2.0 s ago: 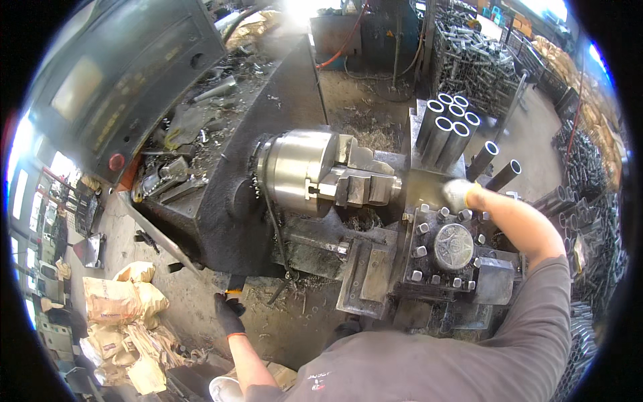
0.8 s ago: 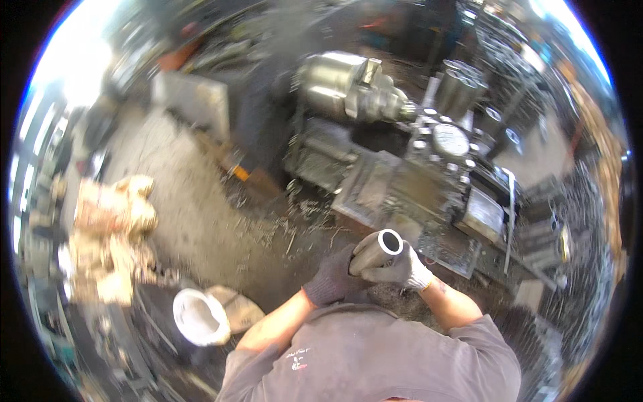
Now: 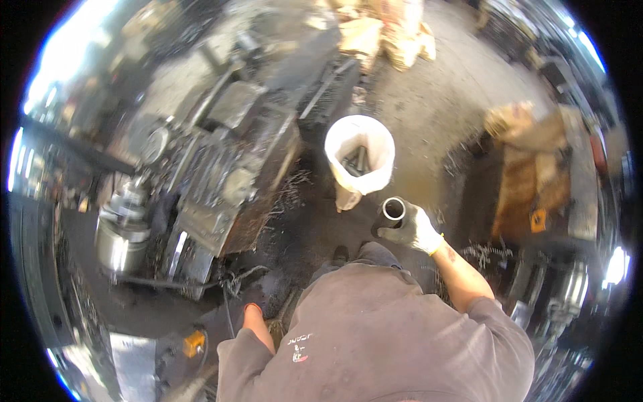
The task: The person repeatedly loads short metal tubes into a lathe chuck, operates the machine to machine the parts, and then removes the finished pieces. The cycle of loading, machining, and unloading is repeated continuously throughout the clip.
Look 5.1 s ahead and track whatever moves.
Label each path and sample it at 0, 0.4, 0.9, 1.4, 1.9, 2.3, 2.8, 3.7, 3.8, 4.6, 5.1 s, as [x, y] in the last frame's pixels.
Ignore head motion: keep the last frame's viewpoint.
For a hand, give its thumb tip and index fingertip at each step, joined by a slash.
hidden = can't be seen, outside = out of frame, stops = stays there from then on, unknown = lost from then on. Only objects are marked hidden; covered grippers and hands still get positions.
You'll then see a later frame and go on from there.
short steel tube: [392, 213] [239, 185] [215, 175] [215, 175] [215, 175] [215, 175] [215, 175] [215, 175] [215, 175] [157, 165] [133, 202]
short steel tube: hidden [138, 191] [138, 191] [138, 191] [138, 191] [140, 185] [146, 158] [249, 117] hidden hidden hidden
left hand: [264, 288]/[261, 284] [293, 322]/[288, 319] [216, 353]/[218, 359] [217, 355]/[221, 356] [194, 233]/[180, 233] [160, 193]/[140, 184] [147, 178]/[139, 175] [185, 232]/[174, 225] [201, 236]/[192, 230] [215, 357]/[214, 345] [220, 357]/[220, 350]
right hand: [382, 232]/[384, 208] [250, 202]/[238, 184] [213, 121]/[207, 122] [164, 109]/[163, 109] [155, 160]/[152, 160] [161, 178]/[159, 174] [168, 145]/[167, 140] [282, 129]/[276, 116] [243, 162]/[227, 145] [176, 148]/[177, 144] [145, 178]/[125, 178]

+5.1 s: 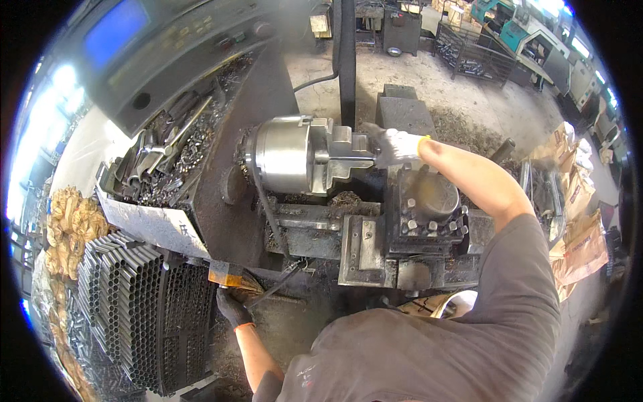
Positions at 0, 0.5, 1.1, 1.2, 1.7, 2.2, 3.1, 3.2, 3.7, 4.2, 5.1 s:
short steel tube: hidden hidden hidden hidden hidden hidden hidden hidden [102, 325] [105, 322] outside
short steel tube: hidden hidden hidden hidden hidden hidden hidden hidden [103, 318] [104, 313] outside
left hand: [218, 288]/[224, 283] [229, 131]/[207, 103] [299, 254]/[290, 245] [302, 310]/[295, 309] outside outside outside outside outside outside outside
right hand: [380, 158]/[364, 124] [431, 258]/[425, 244] [374, 300]/[363, 292] [356, 311]/[346, 306] [321, 320]/[317, 321] [269, 332]/[270, 330] [251, 375]/[248, 368] [227, 380]/[222, 372] [115, 335]/[105, 317] [112, 320]/[112, 313] outside

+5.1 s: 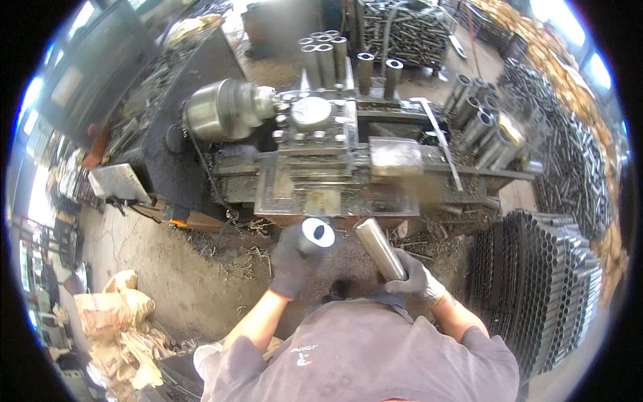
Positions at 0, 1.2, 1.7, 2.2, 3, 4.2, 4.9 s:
short steel tube: [269, 104] [269, 104] [269, 104] [269, 104] [289, 102] [340, 109] [310, 92]
short steel tube: [314, 238] [267, 168] [267, 168] [267, 168] [267, 168] [267, 168] [294, 122]
short steel tube: [380, 249] [321, 187] stops
left hand: [322, 243]/[315, 225] [254, 214]/[241, 191] [243, 205]/[235, 187] [246, 190]/[244, 178] [285, 104]/[280, 88] [279, 118]/[278, 105] [265, 147]/[258, 147]
right hand: [382, 285]/[376, 254] [296, 110]/[297, 109] [307, 112]/[301, 107] [372, 110]/[372, 107] [299, 120]/[298, 119] [365, 121]/[354, 115] [280, 166]/[279, 161]

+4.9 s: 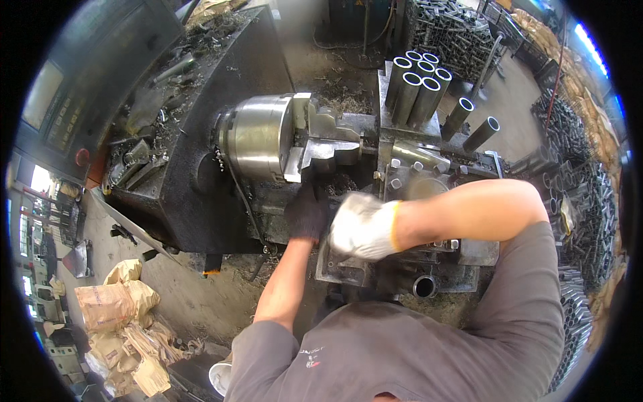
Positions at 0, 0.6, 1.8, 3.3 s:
short steel tube: [420, 157] [420, 157] [420, 157] [360, 322]
short steel tube: [383, 182] [397, 138] [335, 136] [366, 174]
left hand: [324, 186]/[312, 180] [323, 204]/[311, 194] [197, 275]/[206, 281] [352, 333]/[341, 314]
right hand: [364, 244]/[363, 238] [433, 147]/[434, 135] [369, 154]/[351, 121] [355, 358]/[347, 344]

